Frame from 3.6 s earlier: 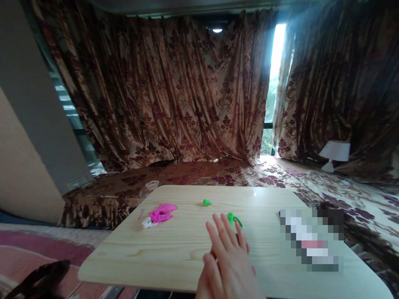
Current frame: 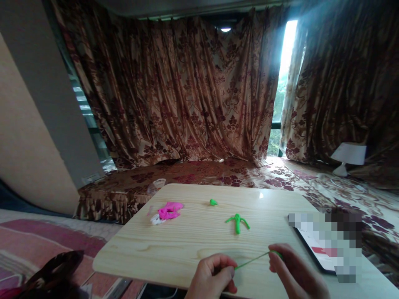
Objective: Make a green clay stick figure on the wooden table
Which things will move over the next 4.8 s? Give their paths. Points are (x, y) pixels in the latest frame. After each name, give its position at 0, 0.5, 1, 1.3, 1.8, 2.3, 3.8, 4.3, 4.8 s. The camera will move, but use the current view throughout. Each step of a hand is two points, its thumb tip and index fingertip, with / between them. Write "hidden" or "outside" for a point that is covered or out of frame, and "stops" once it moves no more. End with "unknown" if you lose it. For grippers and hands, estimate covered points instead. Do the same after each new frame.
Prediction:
green clay piece: (257, 258) (249, 259) (247, 256) (246, 255) (251, 252) (256, 250) hidden (275, 260) (275, 260)
green clay strip: hidden hidden hidden hidden hidden (244, 268) (223, 253) hidden hidden
left hand: (236, 269)/(236, 270) (237, 249)/(238, 252) (246, 262)/(245, 258) (235, 257)/(234, 252) (241, 252)/(245, 249) (243, 258)/(244, 250) (228, 238)/(230, 229) (241, 241)/(243, 230) unknown
right hand: (271, 259)/(270, 252) (249, 260)/(250, 259) (247, 256)/(248, 257) (259, 249)/(258, 248) (249, 251)/(251, 248) (252, 254)/(254, 249) (257, 249)/(252, 234) (242, 245)/(242, 221) (222, 244)/(227, 216)

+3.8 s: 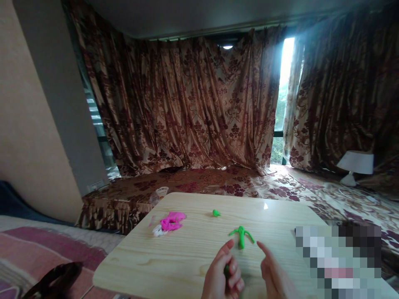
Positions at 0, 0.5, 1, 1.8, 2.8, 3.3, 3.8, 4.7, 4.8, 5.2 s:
green clay strip: (227, 271) hidden hidden hidden (244, 268) (242, 270) (232, 242) (238, 243) stops
left hand: (233, 254)/(234, 244) (246, 258)/(247, 246) unknown
right hand: (263, 267)/(258, 250) (247, 262)/(247, 235) (226, 261)/(231, 230) (226, 253)/(232, 224) (253, 268)/(244, 257) (251, 263)/(249, 265) (265, 238)/(260, 238) (254, 249)/(246, 242) stops

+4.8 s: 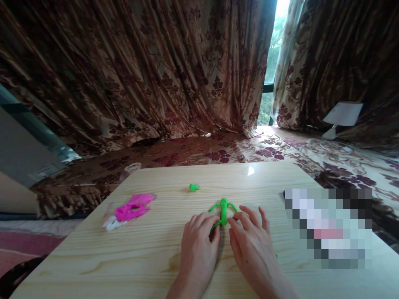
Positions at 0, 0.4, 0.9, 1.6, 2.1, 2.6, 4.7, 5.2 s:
left hand: (217, 228)/(223, 221) (218, 228)/(225, 221) (217, 227)/(223, 219) (218, 227)/(222, 220) (218, 229)/(220, 217) (215, 235)/(219, 230) unknown
right hand: (236, 230)/(226, 222) (233, 230)/(225, 223) (232, 231)/(225, 221) (231, 231)/(224, 222) (232, 232)/(226, 223) (266, 240)/(260, 226) outside/(178, 272) (240, 253)/(231, 230)

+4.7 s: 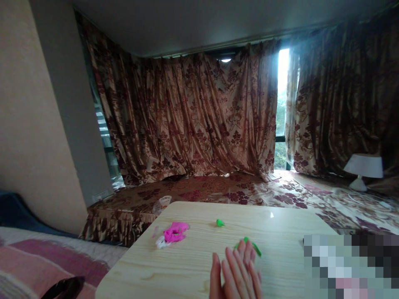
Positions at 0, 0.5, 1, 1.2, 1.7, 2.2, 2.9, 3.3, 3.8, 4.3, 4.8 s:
green clay piece: hidden hidden (251, 285) (260, 296) outside (266, 262) (254, 254) (259, 260) (263, 272) (280, 255) (279, 268)
right hand: (232, 279)/(234, 247) (263, 252)/(256, 240) outside/(257, 286) outside/(257, 281) outside/(258, 298) (266, 261)/(261, 258) (256, 259)/(252, 252) (262, 267)/(257, 262) (258, 274)/(253, 270) (282, 263)/(281, 258) (284, 273)/(284, 270)

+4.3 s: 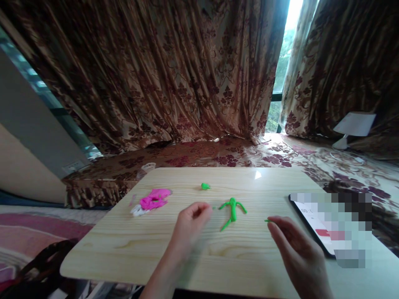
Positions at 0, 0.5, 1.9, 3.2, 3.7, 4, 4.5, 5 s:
green clay piece: (267, 221) (264, 231) (245, 237) hidden hidden hidden hidden hidden
left hand: (210, 208)/(211, 209) (205, 184)/(207, 185) (241, 234)/(250, 231) (211, 228)/(229, 213) (203, 226)/(230, 210) (197, 223)/(221, 207) (204, 228)/(225, 210) (216, 238)/(240, 226)
right hand: (268, 230)/(267, 223) (269, 237)/(268, 232) (252, 243)/(246, 236) (209, 254)/(204, 231) (206, 253)/(208, 221) (202, 263)/(190, 246) (202, 264)/(204, 227) (220, 233)/(219, 205)

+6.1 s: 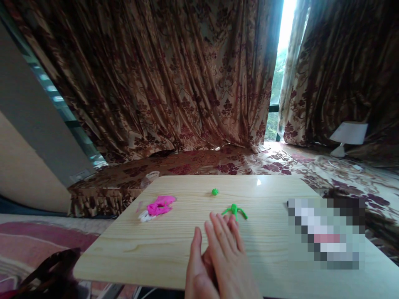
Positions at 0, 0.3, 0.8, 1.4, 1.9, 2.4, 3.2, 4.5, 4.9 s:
green clay piece: hidden (230, 248) (232, 244) (244, 254) (246, 252) (245, 253) (245, 261) (240, 219) (239, 221)
left hand: (203, 228)/(228, 213) (231, 246)/(239, 238) (236, 247)/(233, 239) (234, 249)/(234, 245) (237, 252)/(236, 248) (237, 252)/(234, 248) (239, 256)/(237, 255) (228, 226)/(236, 218) (229, 227)/(236, 219)
right hand: (207, 260)/(210, 219) (234, 218)/(229, 206) (241, 262)/(240, 243) (243, 259)/(238, 251) (243, 257)/(240, 253) (243, 258)/(239, 250) (245, 266)/(240, 252) (245, 223)/(241, 224) (243, 224)/(240, 226)

